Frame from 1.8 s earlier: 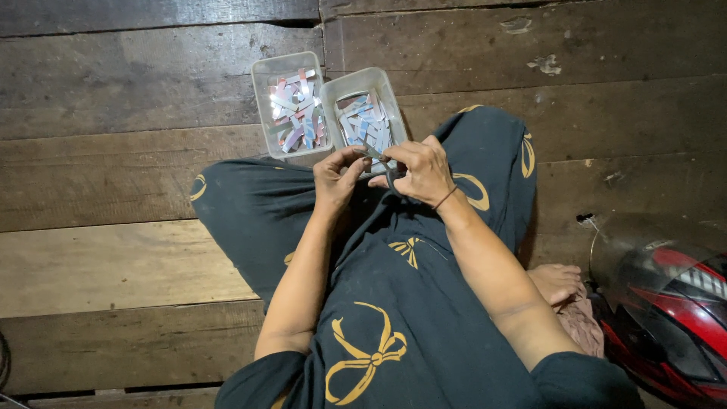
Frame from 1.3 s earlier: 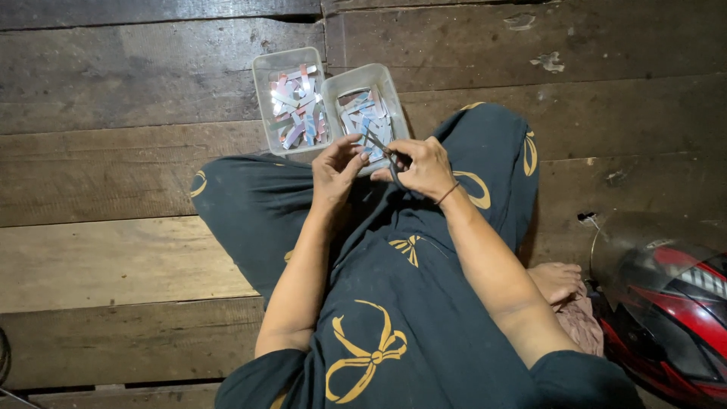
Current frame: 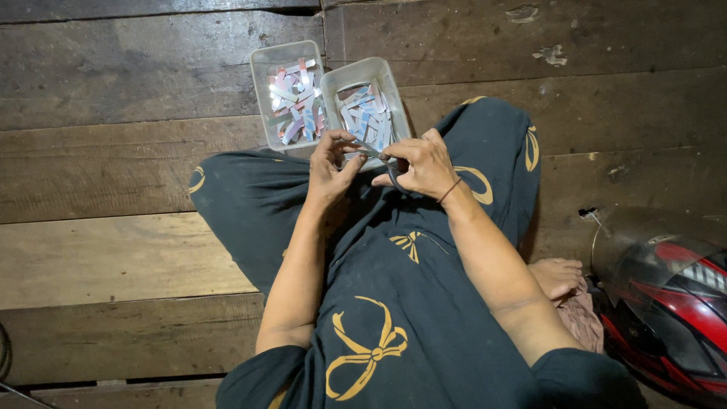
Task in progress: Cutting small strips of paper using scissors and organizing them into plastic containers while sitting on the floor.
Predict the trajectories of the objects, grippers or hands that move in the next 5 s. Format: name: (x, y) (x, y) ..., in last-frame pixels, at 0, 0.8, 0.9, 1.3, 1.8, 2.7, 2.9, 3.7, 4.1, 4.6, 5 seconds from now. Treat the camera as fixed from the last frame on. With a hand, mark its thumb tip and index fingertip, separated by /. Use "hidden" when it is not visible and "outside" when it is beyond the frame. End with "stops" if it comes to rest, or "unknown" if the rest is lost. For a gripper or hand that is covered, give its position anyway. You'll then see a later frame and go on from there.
left hand: (362, 155)/(351, 138) (352, 142)/(346, 131) (355, 142)/(349, 127) (367, 153)/(351, 126) (366, 157)/(354, 132) (360, 149)/(351, 133) (363, 149)/(359, 141) (364, 156)/(350, 140) stops

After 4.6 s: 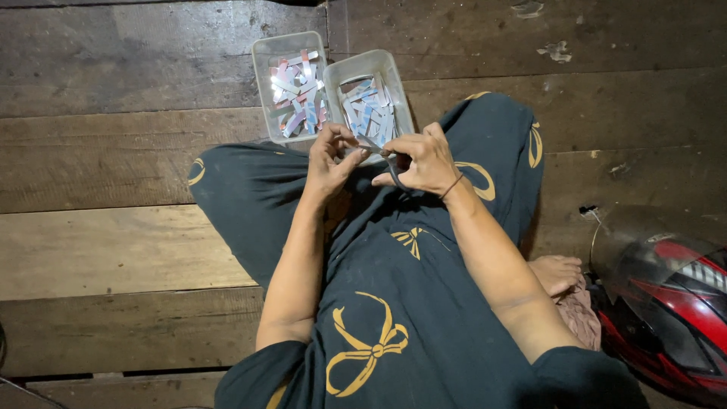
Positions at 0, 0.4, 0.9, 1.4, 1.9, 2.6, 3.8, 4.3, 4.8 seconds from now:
black-handled scissors: (385, 156) (385, 154) (396, 142) (406, 128) (405, 132) (412, 139) (393, 153) (392, 154) (398, 144)
left hand: (369, 151)/(352, 137) (369, 152)/(352, 139) (368, 151)/(351, 138) (358, 123)/(363, 118) (384, 139)/(378, 132) (375, 142)/(385, 120) (377, 148)/(378, 138) (379, 150)/(379, 143) (369, 142)/(365, 129)
right hand: (373, 182)/(386, 155) (374, 179)/(386, 155) (382, 154)/(391, 141) (384, 141)/(398, 126) (384, 145)/(397, 127) (391, 151)/(403, 131) (371, 179)/(393, 148) (373, 180)/(393, 150) (374, 170)/(389, 147)

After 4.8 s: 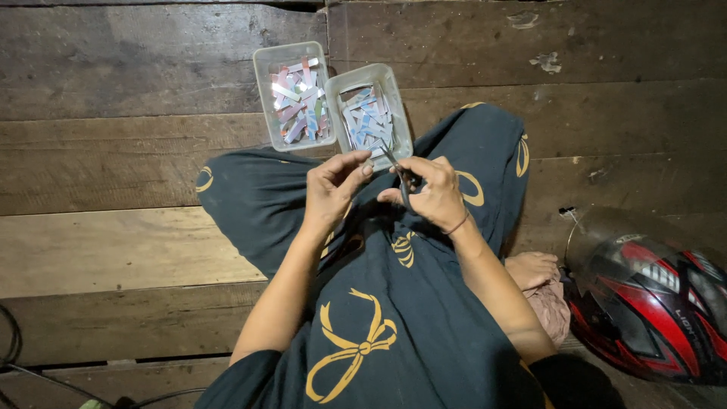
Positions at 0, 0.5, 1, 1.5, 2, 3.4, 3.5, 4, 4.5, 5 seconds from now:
black-handled scissors: (399, 170) (390, 181) (389, 182) (394, 179) (393, 176) (388, 178) (389, 176) (389, 180) stops
left hand: (372, 167)/(368, 154) (370, 175)/(362, 152) (369, 176)/(361, 157) (358, 160)/(343, 150) (359, 160)/(352, 149) (371, 173)/(355, 158) (372, 172)/(355, 158) (371, 174)/(355, 152) stops
right hand: (376, 193)/(390, 172) (372, 209)/(390, 180) (374, 209)/(391, 182) (376, 203)/(385, 186) (375, 199)/(384, 180) (369, 200)/(386, 178) (378, 191)/(386, 176) (370, 207)/(389, 179) stops

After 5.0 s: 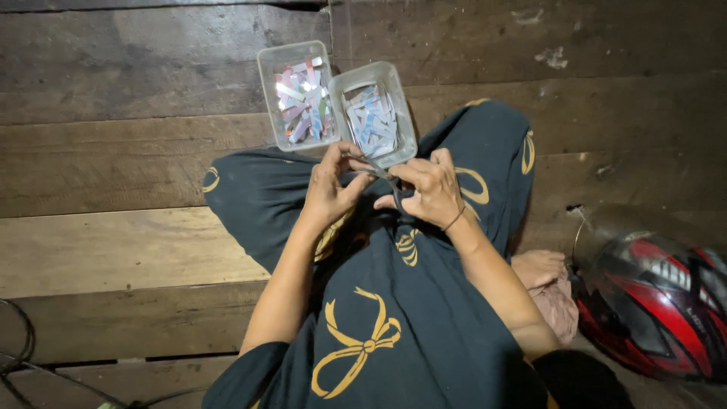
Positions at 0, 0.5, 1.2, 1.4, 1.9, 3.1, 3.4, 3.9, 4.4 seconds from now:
black-handled scissors: (390, 180) (410, 167) (412, 156) stops
shiny green-backed paper strip: (363, 164) (316, 123) (313, 112) stops
left hand: (373, 176)/(361, 154) (316, 138)/(312, 114) (380, 144)/(382, 141) (377, 148)/(382, 141) (381, 146)/(383, 144) (383, 149)/(374, 129) (389, 153)/(377, 134) (388, 153)/(375, 139) (396, 151)/(384, 137)
right hand: (375, 205)/(391, 179) (393, 188)/(407, 166) (398, 173)/(412, 152) (400, 172)/(413, 149) (399, 171)/(411, 149) (386, 180)/(405, 156) (385, 183)/(405, 155) (386, 180)/(399, 156) (395, 172)/(403, 152)

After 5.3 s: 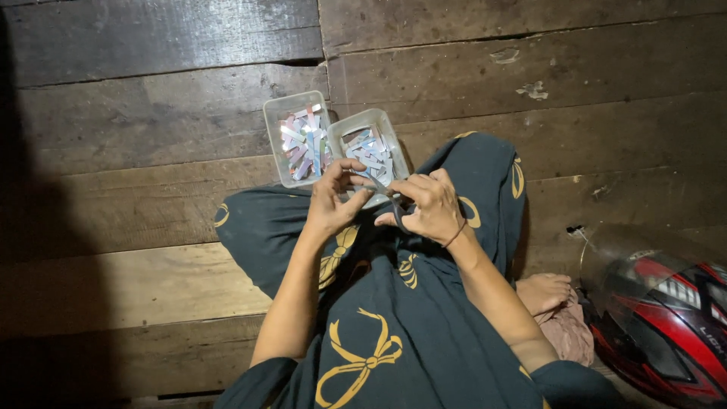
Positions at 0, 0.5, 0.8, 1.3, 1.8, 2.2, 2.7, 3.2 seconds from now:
shiny bluish paper strip: (366, 182) (363, 183) (363, 184) (356, 178) (350, 176) (351, 172) (364, 178) (367, 185)
left hand: (370, 192)/(365, 168) (369, 193)/(362, 170) (367, 194)/(362, 171) (367, 188)/(347, 158) (357, 177)/(349, 167) (353, 175)/(349, 165) (364, 182)/(357, 171) (371, 189)/(359, 176)
right hand: (376, 220)/(391, 190) (375, 222)/(388, 193) (374, 224)/(388, 195) (373, 215)/(386, 191) (372, 214)/(383, 196) (388, 195)/(390, 181) (372, 217)/(387, 192) (371, 219)/(386, 193)

